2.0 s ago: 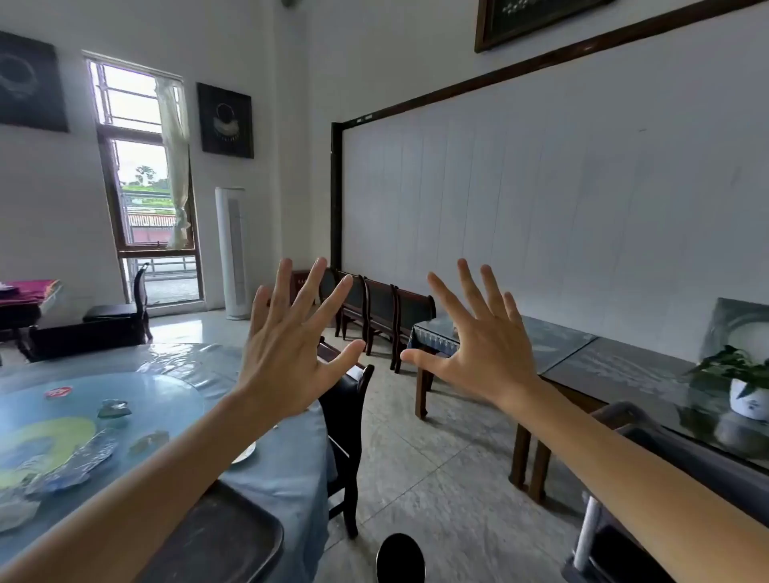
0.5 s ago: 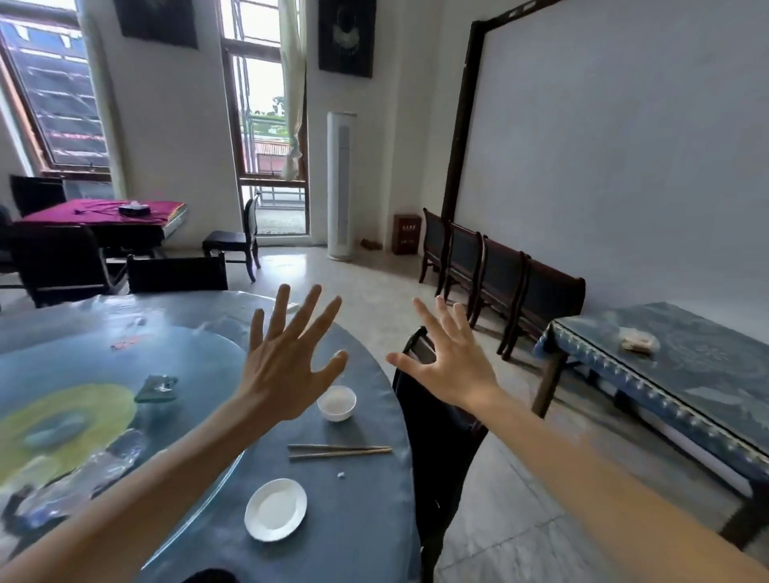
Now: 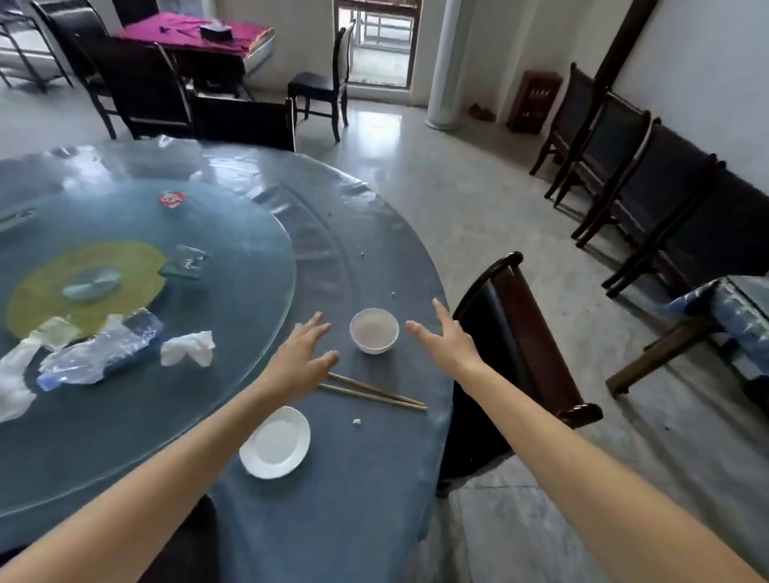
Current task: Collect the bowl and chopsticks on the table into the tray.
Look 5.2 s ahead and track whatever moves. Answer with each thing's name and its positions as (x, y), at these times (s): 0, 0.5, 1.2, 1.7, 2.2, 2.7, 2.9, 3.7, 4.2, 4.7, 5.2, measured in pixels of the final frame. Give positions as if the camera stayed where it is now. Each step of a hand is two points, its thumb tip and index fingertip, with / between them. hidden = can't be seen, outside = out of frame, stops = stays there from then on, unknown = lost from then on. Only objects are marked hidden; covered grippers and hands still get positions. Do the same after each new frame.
small white bowl: (374, 331) (374, 331) (373, 329) (377, 331) (349, 362) outside outside hidden hidden hidden hidden
wooden chopsticks: (373, 392) (373, 392) (366, 386) (352, 388) (292, 456) outside outside hidden hidden hidden hidden
left hand: (339, 352)/(328, 321) (330, 383)/(328, 390) (346, 361)/(338, 371) (329, 362)/(337, 372) (266, 411)/(279, 406) outside outside unknown
right hand: (405, 323)/(434, 297) (395, 330)/(408, 327) (391, 339)/(394, 334) (394, 343)/(394, 337) (371, 376)/(373, 360) outside/(213, 547) outside unknown

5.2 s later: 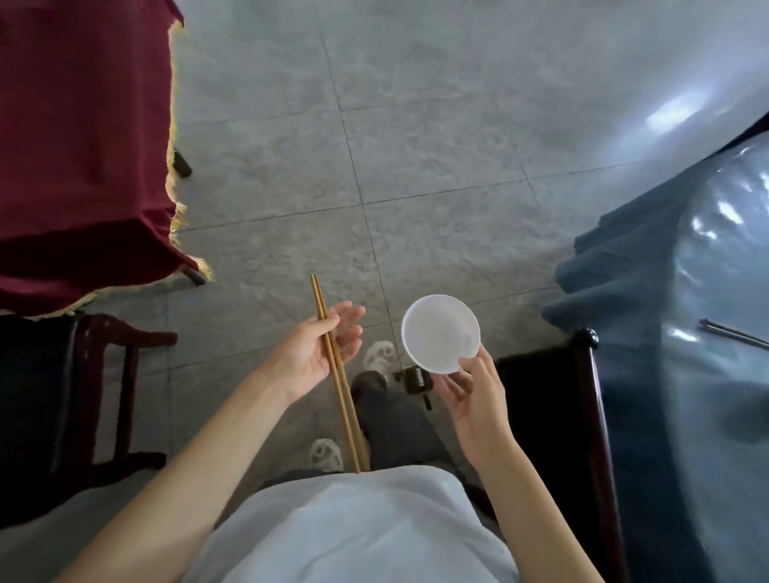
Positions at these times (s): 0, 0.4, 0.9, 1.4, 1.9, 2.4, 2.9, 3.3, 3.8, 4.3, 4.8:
small white bowl: (441, 334) (521, 229) (656, 200) outside outside outside outside outside outside outside outside
wooden chopsticks: (339, 373) (448, 213) (583, 166) (739, 181) outside outside outside outside outside outside outside
wooden chopsticks: (738, 334) (738, 334) (738, 334) (738, 334) (738, 334) (738, 334) (744, 355) (741, 349) (759, 325) outside outside
left hand: (340, 318)/(355, 306) (463, 170)/(474, 170) (606, 144)/(612, 149) outside outside outside outside outside outside outside outside
right hand: (455, 359)/(455, 336) (531, 244)/(536, 236) (661, 215)/(669, 213) outside outside outside outside outside outside outside outside

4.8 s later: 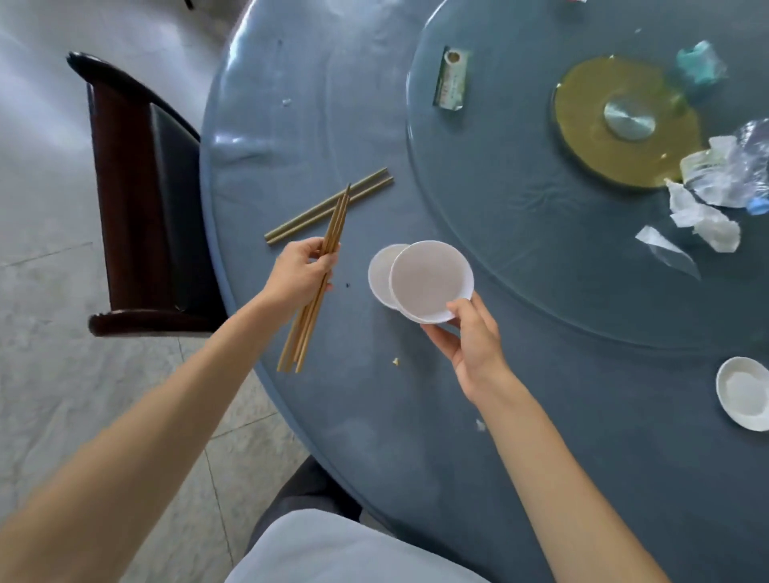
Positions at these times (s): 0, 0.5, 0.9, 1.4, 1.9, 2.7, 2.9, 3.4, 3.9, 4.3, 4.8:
small white bowl: (431, 281) (408, 269) (409, 274) (409, 275) (411, 308) outside outside outside outside outside outside
small white bowl: (384, 275) (384, 275) (384, 275) (404, 278) (406, 312) hidden hidden hidden hidden hidden hidden
wooden chopsticks: (317, 281) (319, 204) (318, 205) (320, 203) (307, 210) (408, 543) outside outside outside outside outside
wooden chopsticks: (328, 207) (328, 207) (320, 213) (321, 211) (307, 216) hidden hidden hidden hidden hidden hidden
left hand: (334, 254)/(342, 250) (336, 197)/(343, 200) (340, 197)/(348, 190) (340, 208)/(338, 191) (334, 205)/(335, 200) (474, 474)/(440, 506) outside outside outside outside outside
right hand: (450, 307)/(443, 283) (418, 289)/(417, 269) (416, 288)/(422, 272) (410, 293)/(420, 272) (412, 327)/(423, 307) outside outside outside outside outside outside

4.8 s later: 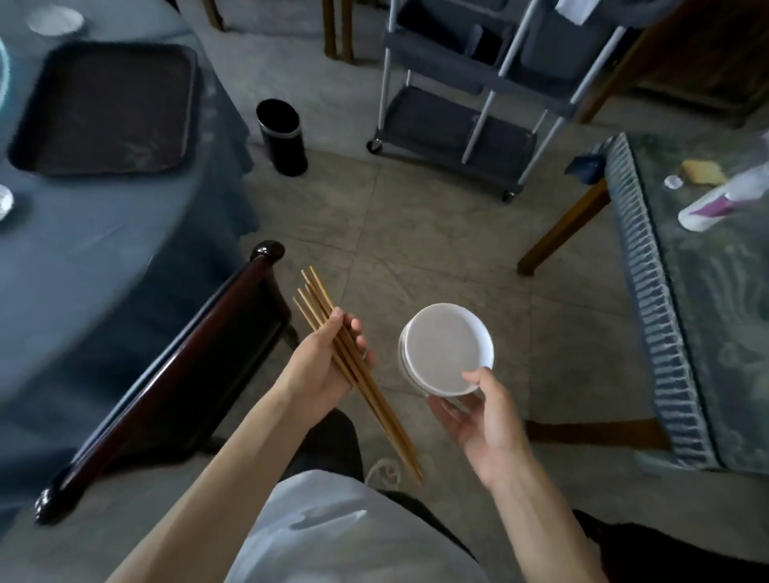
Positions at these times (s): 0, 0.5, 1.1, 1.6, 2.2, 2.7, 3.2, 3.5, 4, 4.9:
small white bowl: (448, 349) (423, 189) (341, 62) (201, 31) (42, 100) (22, 123) (29, 119) stops
wooden chopsticks: (359, 374) (365, 224) (303, 102) (216, 78) (89, 129) (40, 118) (41, 59) (38, 44) (108, 109) (114, 118)
left hand: (343, 312)/(356, 323) (339, 188)/(349, 187) (271, 79)/(280, 73) (170, 81)/(175, 68) (42, 144)/(48, 130) outside/(16, 119) (29, 49)/(53, 49) (38, 34)/(52, 43) (102, 104)/(100, 105) (114, 120)/(98, 132)
right hand: (459, 376)/(451, 361) (437, 202)/(430, 201) (356, 69)/(348, 74) (218, 30)/(209, 37) (61, 94)/(53, 101) (33, 113)/(26, 121) outside (43, 48)/(25, 48) (71, 107)/(79, 114) (105, 110)/(89, 114)

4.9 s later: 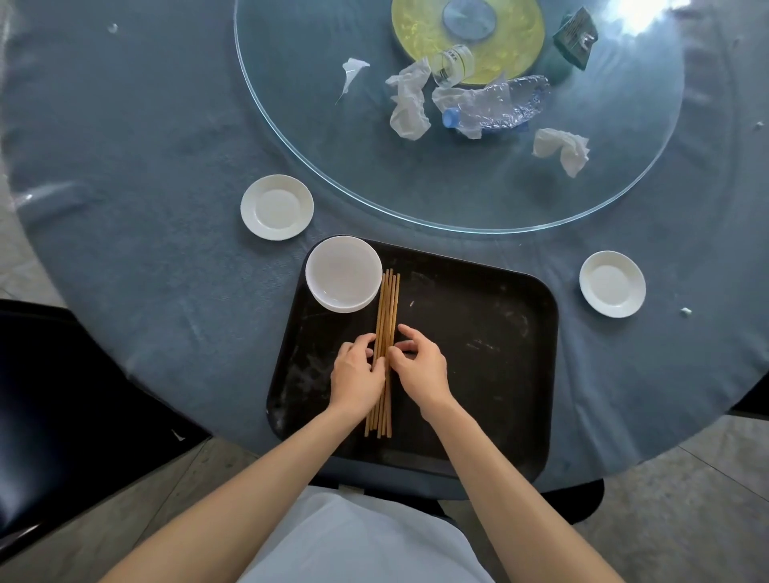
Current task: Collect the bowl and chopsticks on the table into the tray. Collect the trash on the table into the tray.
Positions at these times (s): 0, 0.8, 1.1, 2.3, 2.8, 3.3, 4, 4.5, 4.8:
small white saucer: (276, 207) (276, 207) (276, 207) (513, 213) (616, 279) (598, 285) (545, 273) (368, 373) (333, 377)
small white saucer: (612, 284) (612, 284) (612, 284) (612, 284) (612, 284) (612, 287) (564, 280) (369, 383) (328, 388)
left hand: (378, 354)/(370, 329) (257, 269)/(263, 262) (231, 208)/(226, 206) (485, 209)/(490, 186) (599, 272)/(596, 257) (588, 274)/(589, 262) (526, 277)/(523, 258) (326, 387)/(324, 377) (270, 388)/(288, 386)
right hand: (392, 347)/(404, 320) (413, 218)/(408, 212) (332, 190)/(327, 190) (559, 231)/(561, 209) (665, 303)/(666, 290) (645, 305)/(642, 293) (614, 288)/(611, 270) (405, 364)/(401, 355) (369, 365)/(361, 356)

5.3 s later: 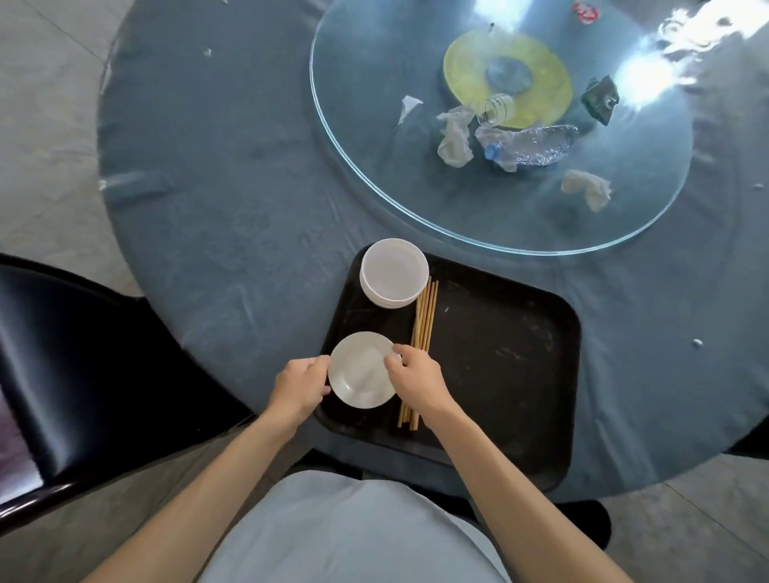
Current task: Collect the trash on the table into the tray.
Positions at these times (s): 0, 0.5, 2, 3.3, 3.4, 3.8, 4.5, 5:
long crumpled white tissue: (455, 136) (455, 136) (472, 318) (460, 338) stops
small crumpled white tissue: (588, 187) (588, 187) (512, 330) (514, 331) (514, 331) (514, 331) (514, 331) hidden
small white paper scrap: (408, 107) (408, 107) (408, 107) (428, 101) (455, 118) (518, 291) hidden hidden
clear plastic label ring: (496, 109) (496, 109) (496, 109) (518, 92) (533, 112) (564, 294) (565, 329) hidden
left hand: (327, 361)/(334, 381) (423, 163)/(420, 167) (487, 317)/(484, 308) (431, 102)/(426, 100) (455, 118)/(453, 114) (516, 298)/(522, 283) (531, 193)/(532, 184) (499, 132)/(491, 123)
right hand: (391, 353)/(393, 342) (536, 234)/(528, 229) (517, 336)/(522, 304) (514, 94)/(524, 78) (530, 115)/(542, 95) (558, 296)/(581, 281) (595, 233)/(609, 215) (597, 106)/(608, 85)

